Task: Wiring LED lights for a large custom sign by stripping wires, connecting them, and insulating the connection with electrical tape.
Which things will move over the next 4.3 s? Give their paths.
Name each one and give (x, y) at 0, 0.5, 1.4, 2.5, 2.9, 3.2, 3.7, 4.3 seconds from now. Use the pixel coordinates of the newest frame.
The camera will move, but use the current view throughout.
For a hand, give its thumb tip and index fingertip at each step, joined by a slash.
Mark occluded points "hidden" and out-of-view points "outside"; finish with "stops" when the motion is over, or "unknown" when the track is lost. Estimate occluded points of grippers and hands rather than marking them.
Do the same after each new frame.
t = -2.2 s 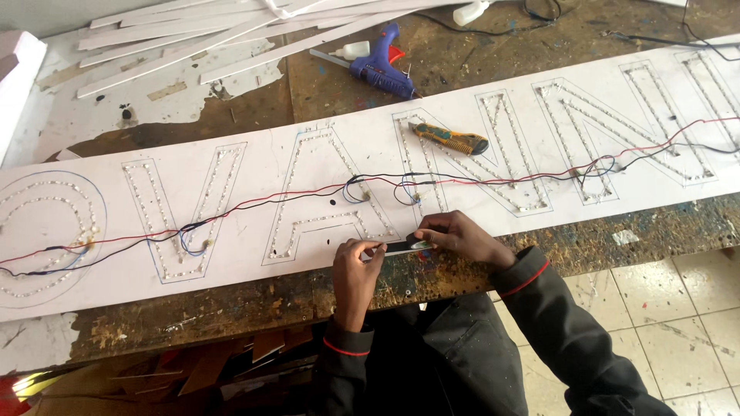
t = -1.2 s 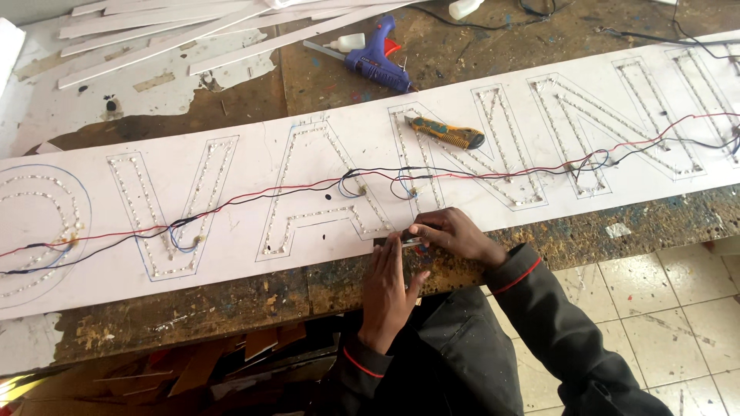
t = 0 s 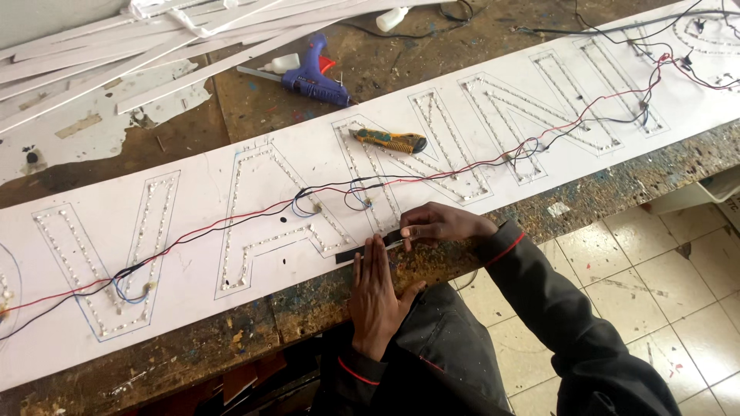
black electrical tape roll: (408, 235) (423, 230) (420, 232) (434, 222) (462, 214) (455, 216) (477, 209) (474, 211)
left hand: (424, 282)/(381, 240) (425, 281)/(381, 239) (452, 271)/(405, 233) (472, 274)/(426, 224) (473, 273)/(427, 222) (487, 271)/(444, 215) (487, 270)/(446, 215) (504, 267)/(463, 211)
right hand: (400, 234)/(404, 247) (414, 233)/(426, 234) (416, 231)/(420, 240) (433, 217)/(437, 232) (456, 211)/(457, 219) (454, 212)/(454, 224) (475, 209)/(480, 214) (473, 208)/(486, 222)

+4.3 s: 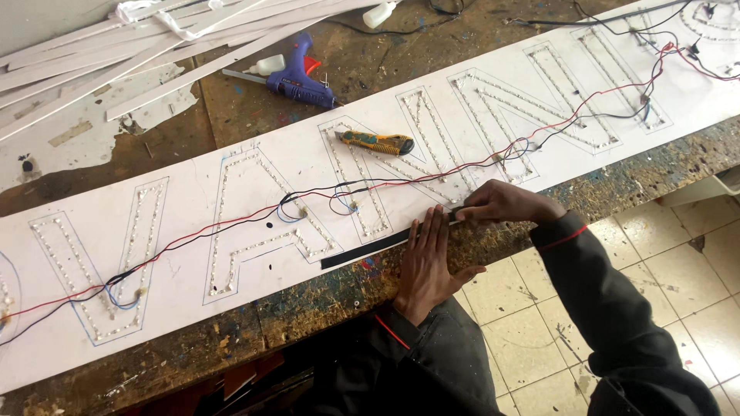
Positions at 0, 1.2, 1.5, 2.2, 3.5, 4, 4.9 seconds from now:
black electrical tape roll: (460, 215) (498, 201) (499, 200) (494, 201) (498, 202) (519, 192) (524, 191)
left hand: (488, 274)/(449, 215) (498, 264)/(465, 210) (496, 265)/(465, 212) (512, 271)/(486, 211) (523, 262)/(484, 205) (528, 265)/(488, 206) (536, 253)/(503, 198)
right hand: (459, 213)/(473, 226) (496, 202)/(511, 207) (489, 197)/(495, 205) (491, 193)/(494, 210) (492, 198)/(506, 210) (510, 190)/(521, 207) (513, 184)/(532, 196)

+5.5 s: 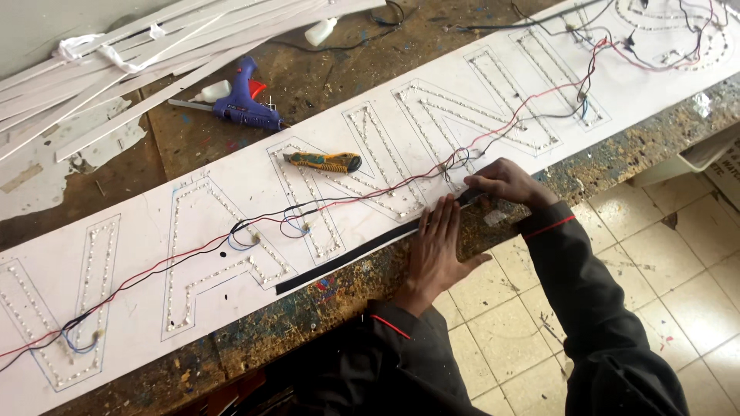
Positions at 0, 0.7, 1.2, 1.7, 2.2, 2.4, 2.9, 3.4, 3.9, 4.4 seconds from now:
black electrical tape roll: (472, 194) (482, 190) (487, 190) (483, 193) stops
yellow and green utility knife: (325, 161) (325, 161) (325, 161) (325, 161) (311, 163) (312, 213) (320, 300) (336, 299) (336, 297) (340, 294)
left hand: (494, 261)/(455, 205) (489, 258)/(459, 201) (474, 272)/(441, 213) (403, 294)/(378, 248) (355, 301)/(346, 262) (329, 307)/(321, 272) (311, 311)/(296, 283) (328, 305)/(309, 277) (335, 297)/(319, 270) (336, 298)/(321, 270)
right hand: (466, 182)/(470, 199) (468, 180)/(476, 191) (492, 158)/(482, 175) (459, 160)/(450, 174) (319, 182)/(312, 163) (310, 223)/(310, 199) (320, 311)/(314, 274) (338, 308)/(328, 272) (339, 306)/(331, 269) (343, 303)/(337, 269)

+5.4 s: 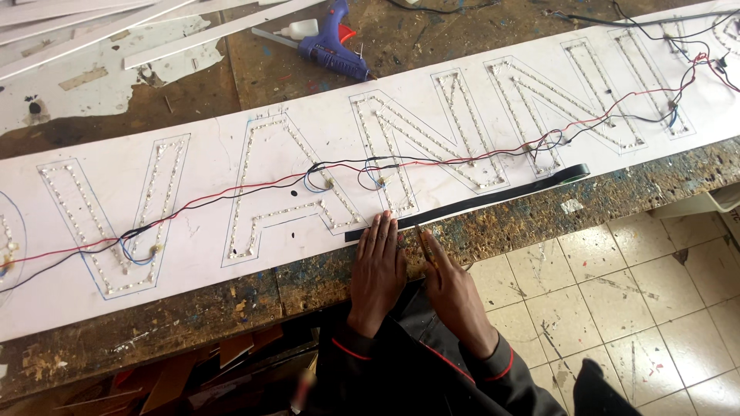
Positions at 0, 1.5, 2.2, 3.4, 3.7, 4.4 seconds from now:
yellow and green utility knife: (429, 250) (471, 234) (472, 232) (473, 238) (479, 238) (509, 223)
left hand: (405, 248)/(395, 219) (415, 246)/(400, 215) (466, 258)/(445, 216) (457, 243)/(448, 214) (457, 243)/(447, 212) (492, 253)/(477, 211)
right hand: (426, 267)/(426, 230) (466, 245)/(464, 211) (466, 244)/(462, 210) (464, 246)/(459, 214) (471, 253)/(468, 217) (498, 233)/(499, 199)

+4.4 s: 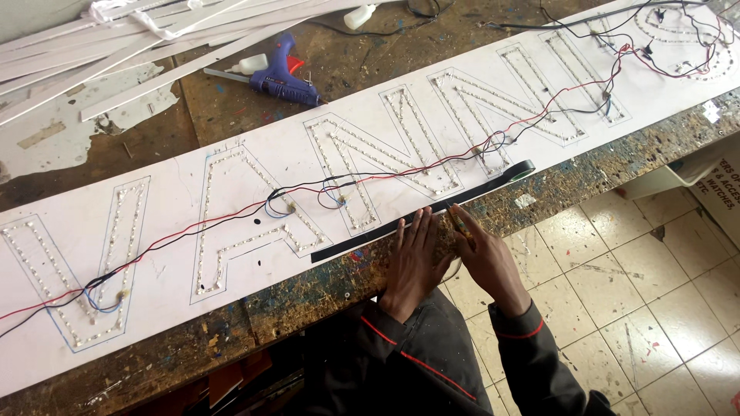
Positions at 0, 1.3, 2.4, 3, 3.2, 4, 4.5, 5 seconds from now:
yellow and green utility knife: (461, 226) (478, 219) (478, 225) (487, 215) (473, 205) (395, 206) (396, 209) (415, 196)
left hand: (455, 257)/(435, 218) (464, 243)/(456, 212) (467, 240)/(455, 208) (467, 243)/(452, 209) (462, 244)/(442, 209) (386, 263)/(374, 237) (395, 240)/(388, 228) (391, 234)/(391, 224)
right hand: (456, 237)/(453, 204) (471, 229)/(468, 197) (474, 233)/(464, 205) (478, 232)/(477, 202) (459, 217)/(473, 182) (394, 218)/(395, 194) (394, 219)/(394, 195) (407, 205)/(415, 187)

